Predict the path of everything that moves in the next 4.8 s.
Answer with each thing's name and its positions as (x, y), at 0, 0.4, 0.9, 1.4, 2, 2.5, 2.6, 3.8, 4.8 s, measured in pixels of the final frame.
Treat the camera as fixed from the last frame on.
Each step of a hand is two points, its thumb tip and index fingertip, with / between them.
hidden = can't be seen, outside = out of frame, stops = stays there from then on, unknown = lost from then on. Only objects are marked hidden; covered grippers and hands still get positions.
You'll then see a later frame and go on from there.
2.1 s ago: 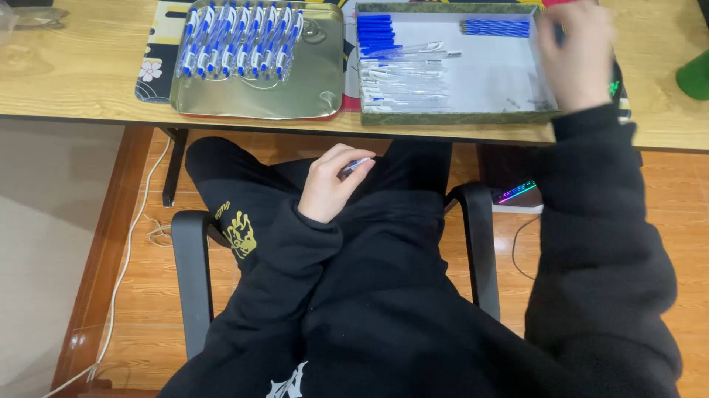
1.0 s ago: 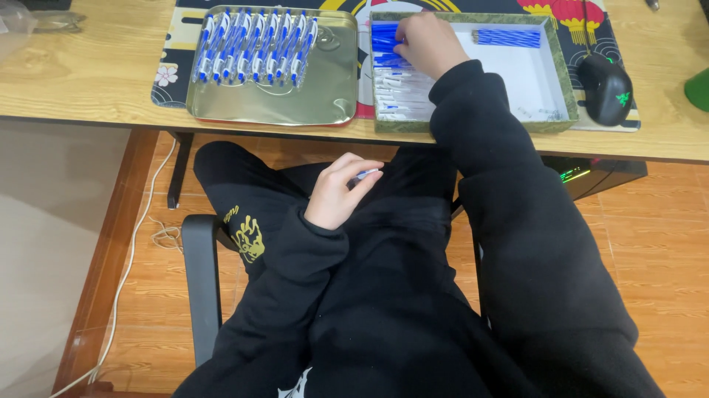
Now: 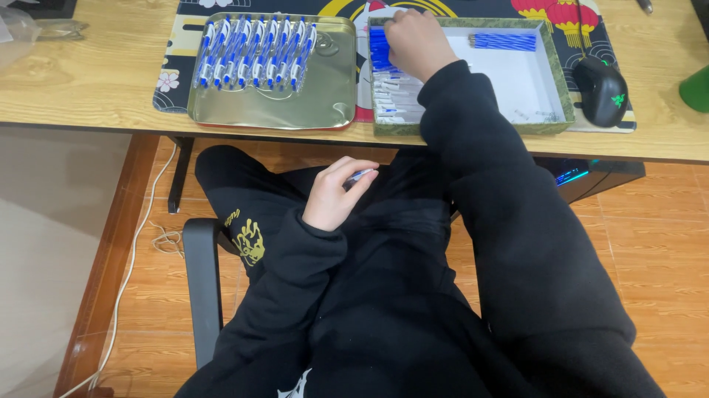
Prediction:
clear pen with blue and white clip: (354, 177) (333, 168) (361, 177) (351, 174) (353, 178) (336, 188) (337, 190) (341, 194) (340, 197)
blue pen plunger: hidden (379, 119) (393, 164) (375, 162) (376, 164) (313, 157) (307, 163) hidden hidden
left hand: (374, 174)/(377, 166) (350, 154)/(357, 146) (378, 173)/(384, 163) (369, 168)/(371, 159) (373, 172)/(374, 164) (310, 157)/(328, 166) (296, 157)/(322, 181) (312, 165)/(319, 165) (308, 158)/(322, 166)
right hand: (385, 48)/(391, 33) (380, 120)/(378, 118) (396, 166)/(386, 165) (387, 158)/(378, 146) (393, 155)/(387, 136) (577, 82)/(605, 52) (585, 83)/(597, 61) stops

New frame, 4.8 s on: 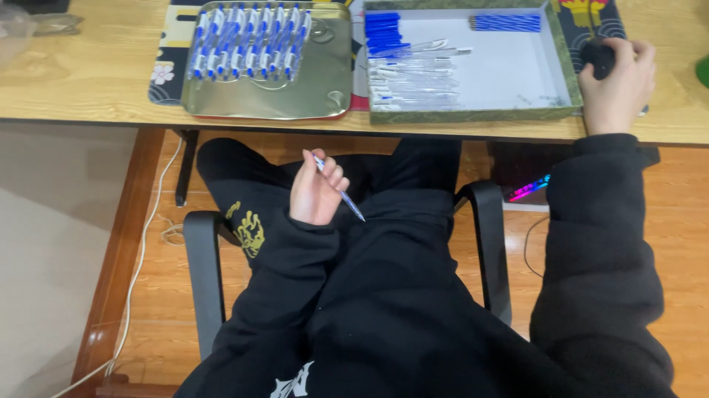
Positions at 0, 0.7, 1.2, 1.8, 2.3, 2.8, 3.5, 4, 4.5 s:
clear pen with blue and white clip: (339, 189) (328, 190) (335, 188) (288, 115) (308, 88) (306, 46) (309, 36) (306, 47) (306, 47)
blue pen plunger: hidden (323, 149) (329, 148) (261, 87) hidden hidden hidden hidden hidden
left hand: (306, 150)/(321, 158) (323, 157)/(325, 131) (333, 159)/(350, 151) (283, 105)/(290, 93) (308, 92)/(307, 87) (302, 80)/(309, 78) (322, 68)/(318, 53) (384, 76)/(384, 83) (391, 72)/(391, 66)
right hand: (594, 68)/(605, 46) (596, 65)/(607, 45) (592, 68)/(605, 47) (591, 68)/(605, 46) (592, 70)/(605, 48) (592, 69)/(605, 48) (591, 69)/(606, 48) (607, 56)/(616, 43) (520, 81)/(534, 88)

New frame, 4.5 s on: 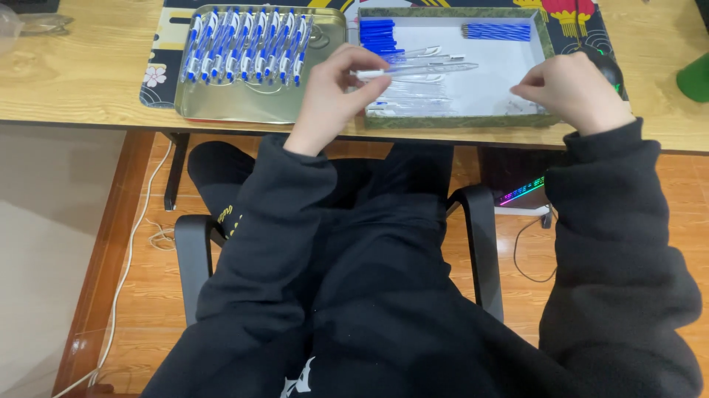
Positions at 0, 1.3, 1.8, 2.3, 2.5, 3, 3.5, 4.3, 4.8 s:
clear pen with blue and white clip: (414, 70) (401, 124) (391, 137) (386, 141) (385, 142) (373, 130) (372, 129) (367, 144) (368, 145)
thin blue ink refill: hidden hidden hidden hidden hidden (484, 64) (469, 72) (424, 123) (418, 127)
left hand: (387, 77)/(386, 72) (409, 131)/(416, 116) (397, 144)/(402, 130) (393, 148)/(399, 139) (391, 147)/(395, 138) (378, 133)/(388, 112) (377, 132)/(389, 112) (386, 142)/(389, 128) (390, 143)/(392, 130)
right hand: (511, 88)/(524, 95) (431, 114)/(424, 111) (408, 136)/(402, 114) (490, 53)/(493, 50) (494, 54)/(492, 47) (488, 73)/(497, 71) (471, 70)/(469, 74) (425, 120)/(418, 117) (417, 125)/(409, 120)

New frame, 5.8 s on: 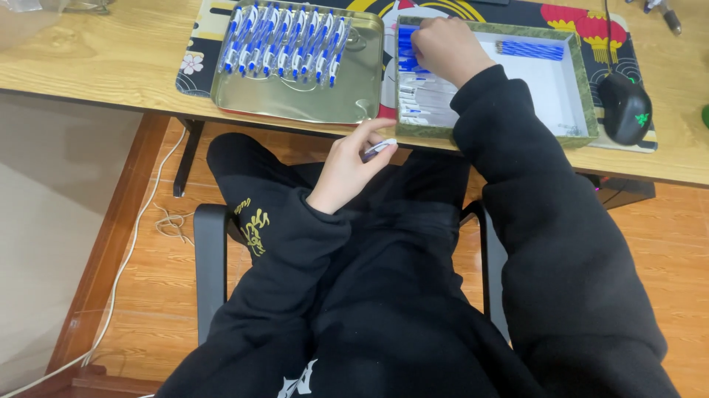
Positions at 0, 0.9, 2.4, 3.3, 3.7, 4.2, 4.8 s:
clear pen with blue and white clip: (376, 148) (370, 145) (379, 144) (362, 184) (347, 185) (342, 192) (349, 192)
blue pen plunger: hidden (415, 36) (410, 133) (372, 156) (340, 151) (313, 167) (321, 166)
left hand: (393, 148)/(396, 126) (388, 143)/(393, 128) (401, 141)/(404, 129) (372, 170)/(377, 163) (340, 161)/(348, 164) (305, 153)/(325, 189) (320, 156)/(331, 176)
right hand: (411, 54)/(422, 46) (409, 40)/(415, 31) (421, 131)/(414, 127) (583, 60)/(567, 67) (637, 80)/(651, 74) (617, 95)/(635, 78) (614, 94)/(626, 81)

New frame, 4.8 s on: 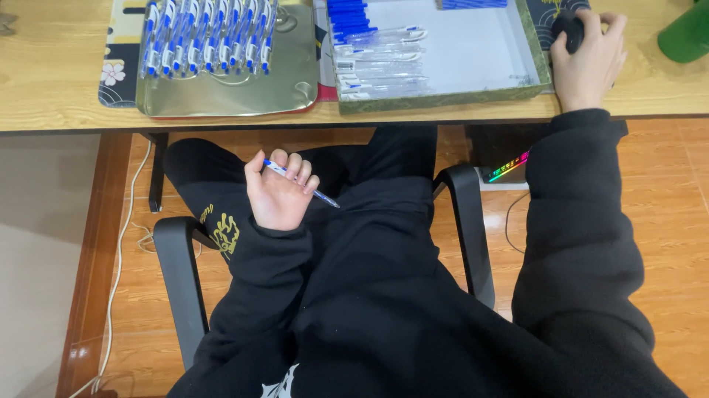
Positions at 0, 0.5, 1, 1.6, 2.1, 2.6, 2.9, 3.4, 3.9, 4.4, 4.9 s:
clear pen with blue and white clip: (301, 185) (310, 188) (303, 186) (299, 184) (307, 197) (306, 185) (278, 92) (301, 47) (280, 27) (277, 15) (278, 11)
blue pen plunger: (267, 163) hidden hidden hidden hidden (283, 145) (290, 56) hidden hidden hidden hidden
left hand: (264, 152)/(279, 170) (279, 155)/(285, 156) (254, 155)/(274, 172) (261, 151)/(277, 160) (273, 152)/(287, 157) (300, 158)/(300, 129) (281, 97)/(275, 60) (290, 72)/(297, 61) (288, 64)/(286, 37) (288, 60)/(287, 35) (290, 56)/(288, 19)

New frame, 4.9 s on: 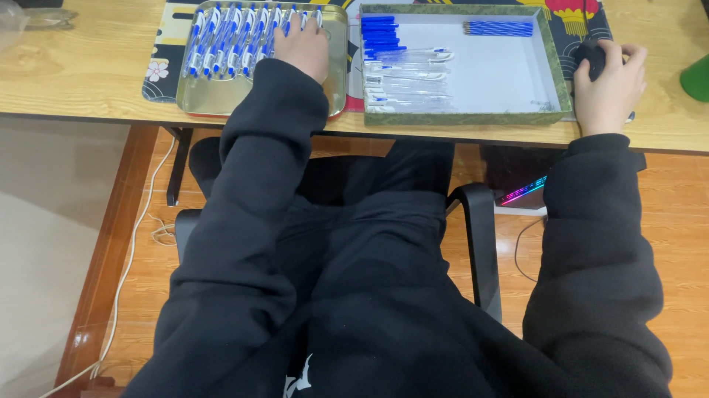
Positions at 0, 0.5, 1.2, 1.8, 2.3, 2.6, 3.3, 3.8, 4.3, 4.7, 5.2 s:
clear pen with blue and white clip: (318, 24) (314, 40) stops
clear pen barrel with white clip: hidden hidden hidden hidden hidden hidden (434, 87) (442, 61) (415, 82) (409, 92) (421, 99)
left hand: (323, 67)/(324, 33) (380, 36)/(388, 28) (400, 67)/(396, 67) (385, 81)/(376, 88) (390, 65)/(390, 70) (385, 74)/(373, 90) (409, 96)/(397, 92) (427, 52)/(429, 37) (430, 86)/(432, 72) (422, 93)/(421, 79) (422, 103)/(426, 84)
right hand: (588, 62)/(599, 47) (588, 61)/(598, 46) (591, 58)/(601, 43) (505, 102)/(509, 104) (518, 104)/(521, 113) (510, 102)/(517, 98) (475, 92)/(470, 80) (462, 81)/(463, 82) (438, 79)/(438, 79) (430, 85)/(429, 83) (425, 100)/(429, 92)

